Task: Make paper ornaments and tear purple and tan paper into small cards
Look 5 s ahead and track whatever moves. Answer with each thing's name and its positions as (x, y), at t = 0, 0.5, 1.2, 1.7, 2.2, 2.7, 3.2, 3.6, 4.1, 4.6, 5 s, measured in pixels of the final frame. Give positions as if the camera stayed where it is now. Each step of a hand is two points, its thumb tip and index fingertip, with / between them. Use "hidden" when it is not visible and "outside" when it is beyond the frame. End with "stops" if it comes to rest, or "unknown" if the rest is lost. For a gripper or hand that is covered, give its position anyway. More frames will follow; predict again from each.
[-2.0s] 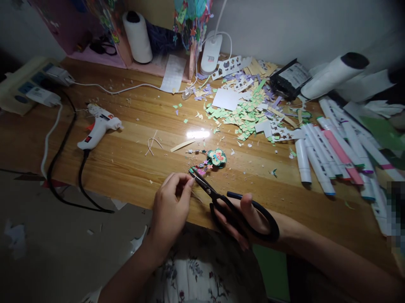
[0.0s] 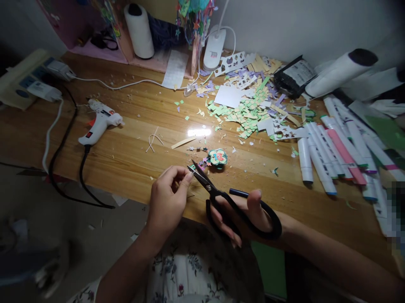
black scissors: (227, 201) (230, 201) (230, 196) (227, 195) (226, 192) (265, 175) (311, 144) (310, 135) (306, 138) (312, 137) (318, 144)
left hand: (191, 174)/(192, 180) (201, 174)/(198, 167) (206, 171)/(207, 178) (204, 171)/(205, 182) (205, 172)/(207, 180) (196, 202)/(204, 196) (141, 123)/(145, 129) (209, 174)/(203, 174) (178, 174)/(184, 170) (156, 119)/(154, 105) (166, 144)/(173, 132)
right hand: (253, 193)/(218, 223) (261, 198)/(223, 222) (269, 191)/(220, 218) (266, 188)/(219, 215) (263, 179)/(218, 210) (336, 166)/(256, 196) (301, 138)/(304, 145) (309, 138)/(315, 142) (309, 141)/(317, 142) (322, 138)/(330, 140) (274, 145)/(263, 137)

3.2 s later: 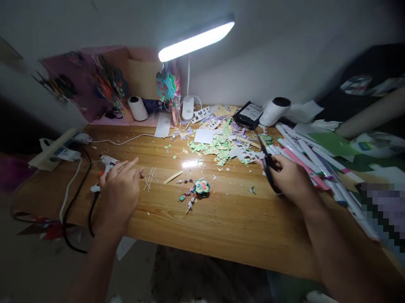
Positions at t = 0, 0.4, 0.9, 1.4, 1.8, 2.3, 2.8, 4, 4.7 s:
black scissors: (270, 165) (271, 157) (270, 159) (274, 158) (281, 163) stops
green paper flower ornament with dangling charms: (201, 188) (201, 188) (201, 188) (201, 188) (201, 188) (198, 184) (195, 180) (211, 169) (246, 184)
left hand: (140, 171)/(143, 173) (195, 202)/(191, 203) (170, 206)/(176, 202) (150, 166)/(149, 156) (159, 183)/(164, 172) (158, 183)/(162, 180) (184, 192)/(185, 176) (179, 170)/(185, 170) (249, 190)/(250, 190)
right hand: (257, 163)/(263, 167) (267, 160)/(275, 162) (269, 163)/(277, 162) (277, 159)/(285, 159) (237, 171)/(229, 166) (210, 189)/(202, 186) (207, 176)/(202, 178) (227, 166)/(215, 163) (257, 178)/(254, 179)

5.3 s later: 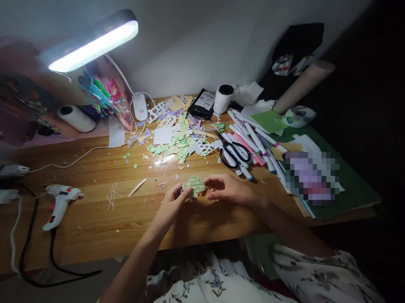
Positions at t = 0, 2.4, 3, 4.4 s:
green paper flower ornament with dangling charms: (195, 187) (100, 238) (124, 238) (136, 218)
left hand: (195, 187)/(197, 188) (81, 241)/(97, 228) (103, 240)/(121, 228) (124, 219)/(133, 211)
right hand: (205, 198)/(199, 188) (158, 166)/(156, 167) (162, 207)/(148, 188) (189, 190)/(176, 172)

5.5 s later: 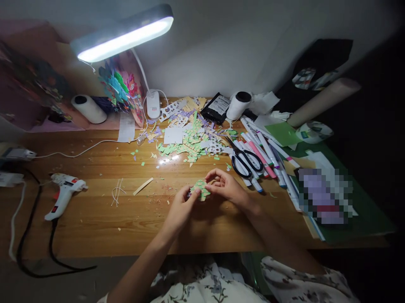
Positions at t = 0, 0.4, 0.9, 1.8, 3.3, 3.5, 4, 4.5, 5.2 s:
green paper flower ornament with dangling charms: (201, 190) (203, 180) (203, 181) (202, 186) (221, 185) (221, 186) (218, 189) stops
left hand: (204, 189)/(204, 190) (197, 185)/(197, 189) (195, 189)/(192, 185) (192, 180)/(195, 188) (202, 203)/(204, 202) (200, 206)/(203, 203) (203, 205)/(203, 194) (204, 202)/(209, 197) (205, 203)/(211, 199)
right hand: (206, 186)/(208, 180) (208, 177)/(213, 173) (209, 177)/(210, 174) (208, 184)/(210, 183) (234, 185)/(232, 184) (232, 186)/(230, 185) (226, 187)/(226, 187) stops

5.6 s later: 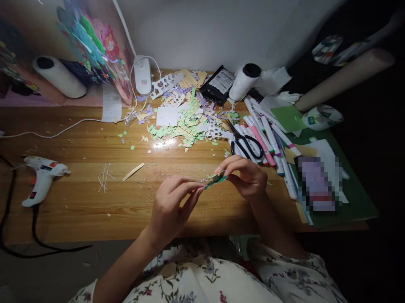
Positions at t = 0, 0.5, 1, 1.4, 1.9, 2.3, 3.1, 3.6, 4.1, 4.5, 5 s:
green paper flower ornament with dangling charms: (215, 178) (214, 180) (213, 180) (212, 182) (209, 181) (209, 181) (202, 176) (202, 177) (202, 180) stops
left hand: (199, 190)/(205, 189) (197, 188)/(199, 189) (200, 191)/(205, 190) (201, 195)/(209, 192) (196, 195)/(197, 195) (195, 193)/(196, 194) (198, 187)/(197, 187) (198, 187)/(202, 185) (198, 188)/(202, 188) (196, 186)/(195, 190) (194, 185)/(195, 186)
right hand: (224, 175)/(225, 175) (223, 177)/(223, 179) (220, 177)/(220, 178) (219, 178)/(221, 179) (216, 179)/(218, 181) (217, 180)/(217, 180) (205, 181)/(203, 183) (206, 182)/(204, 182) (205, 184)/(203, 184) (203, 187)/(200, 190) (205, 185)/(204, 185)

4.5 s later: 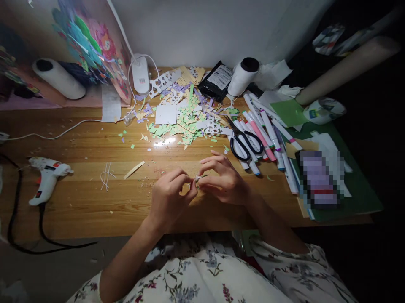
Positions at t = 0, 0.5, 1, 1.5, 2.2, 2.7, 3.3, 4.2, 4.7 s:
green paper flower ornament with dangling charms: (199, 179) (200, 177) (202, 183) (209, 188) (211, 187) (212, 190) (202, 184) (204, 184) (196, 173)
left hand: (195, 183)/(194, 186) (193, 181)/(195, 183) (199, 178)/(194, 180) (200, 179)/(197, 176) (199, 185)/(201, 182) (196, 185)/(196, 186) (193, 190)/(197, 174) (195, 184)/(197, 174) (189, 164)/(193, 154)
right hand: (202, 183)/(199, 186) (204, 181)/(203, 181) (207, 184)/(206, 184) (210, 180)/(209, 180) (209, 178)/(205, 180) (206, 183)/(202, 185) (194, 177)/(190, 178) (197, 178)/(194, 179) (196, 166)/(197, 164)

